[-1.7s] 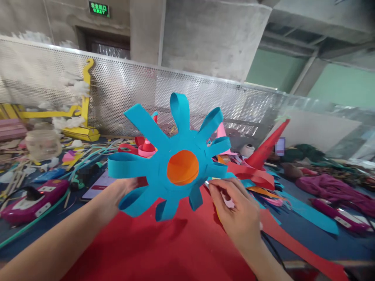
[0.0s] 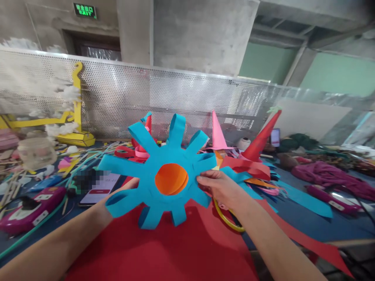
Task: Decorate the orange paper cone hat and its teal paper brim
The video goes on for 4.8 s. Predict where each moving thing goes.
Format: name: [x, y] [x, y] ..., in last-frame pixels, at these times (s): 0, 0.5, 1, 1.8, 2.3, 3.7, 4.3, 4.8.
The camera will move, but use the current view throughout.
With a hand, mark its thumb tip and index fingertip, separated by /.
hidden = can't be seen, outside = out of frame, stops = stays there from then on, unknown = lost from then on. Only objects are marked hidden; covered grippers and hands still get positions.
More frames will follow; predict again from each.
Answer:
orange paper cone hat with teal looped brim: [171, 179] [171, 179] [171, 182] [157, 181] [160, 182] [171, 174] stops
right hand: [196, 178]/[201, 180] [193, 182]/[198, 186] [190, 201]/[190, 195] [179, 212]/[185, 207] [184, 196]/[196, 204] [197, 184]/[196, 184] [197, 183]/[195, 184] [200, 182]/[204, 184]

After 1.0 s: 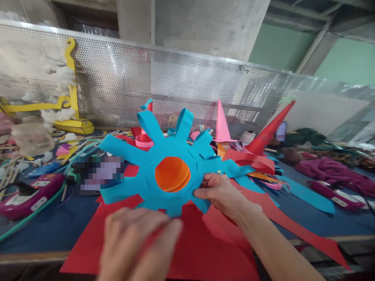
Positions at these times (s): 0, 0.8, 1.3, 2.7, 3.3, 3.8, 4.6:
orange paper cone hat with teal looped brim: [173, 174] [159, 172] [162, 174] [174, 166] [173, 165] [175, 164] [186, 169]
left hand: [164, 228]/[183, 216] [172, 196]/[178, 192] [181, 151]/[195, 153] [187, 135]/[193, 141] [192, 136]/[187, 144] [194, 134]/[191, 142] [191, 140]/[194, 143]
right hand: [193, 195]/[193, 188] [182, 206]/[188, 200] [187, 189]/[199, 197] [202, 177]/[200, 177] [201, 177]/[199, 177] [205, 175]/[208, 178] [216, 173]/[211, 167]

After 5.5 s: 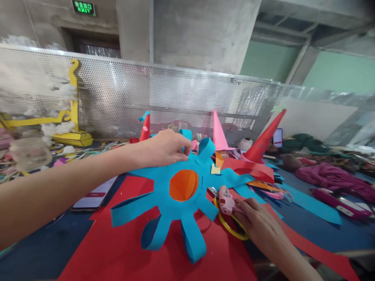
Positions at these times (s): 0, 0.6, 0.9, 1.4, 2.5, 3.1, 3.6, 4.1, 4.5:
pink hot glue gun: [230, 205] [228, 215] [200, 200] [194, 196] [199, 199] [205, 201] [234, 207] [237, 213] [237, 213]
left hand: [184, 155]/[185, 159] [187, 155]/[185, 160] [188, 154]/[184, 160] [188, 153]/[185, 160] [184, 155]/[185, 160] [184, 155]/[182, 157] [182, 154]/[182, 149] [181, 155]/[181, 153] [180, 155]/[180, 154]
right hand: [234, 207]/[232, 207] [232, 226]/[222, 199] [215, 213]/[207, 192] [209, 210]/[201, 190] [216, 212]/[209, 192] [222, 214]/[215, 197] [241, 213]/[237, 204] [201, 161]/[203, 148] [189, 159]/[191, 140]

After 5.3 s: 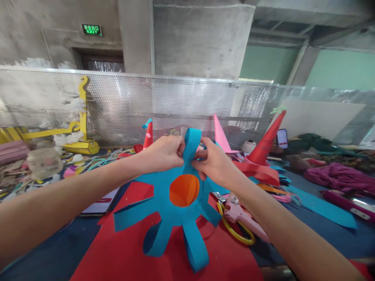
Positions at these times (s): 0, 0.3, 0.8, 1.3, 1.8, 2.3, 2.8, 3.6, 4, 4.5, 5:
left hand: [180, 160]/[179, 155] [179, 161]/[179, 155] [178, 161]/[179, 156] [178, 160]/[179, 157] [182, 160]/[180, 154] [180, 160]/[181, 156] [179, 160]/[181, 156] [177, 154]/[181, 156] [179, 148]/[179, 154] [179, 153]/[179, 153] [181, 163]/[188, 162]
right hand: [194, 164]/[189, 144] [191, 164]/[189, 145] [203, 144]/[204, 129] [210, 138]/[209, 144] [201, 163]/[201, 164] [194, 163]/[196, 155] [202, 159]/[203, 155] [226, 165]/[221, 161] [225, 168]/[222, 175] [206, 159]/[215, 167] [192, 164]/[198, 166]

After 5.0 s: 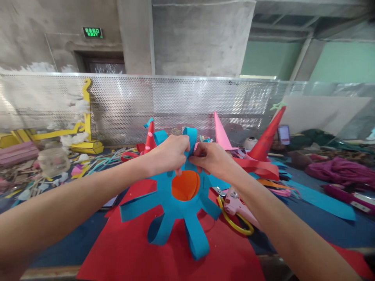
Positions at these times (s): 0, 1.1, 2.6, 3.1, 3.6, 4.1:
right hand: [192, 160]/[197, 161] [200, 161]/[202, 160] [199, 162]/[200, 159] [193, 160]/[199, 157] [208, 152]/[206, 151] [197, 160]/[197, 160]

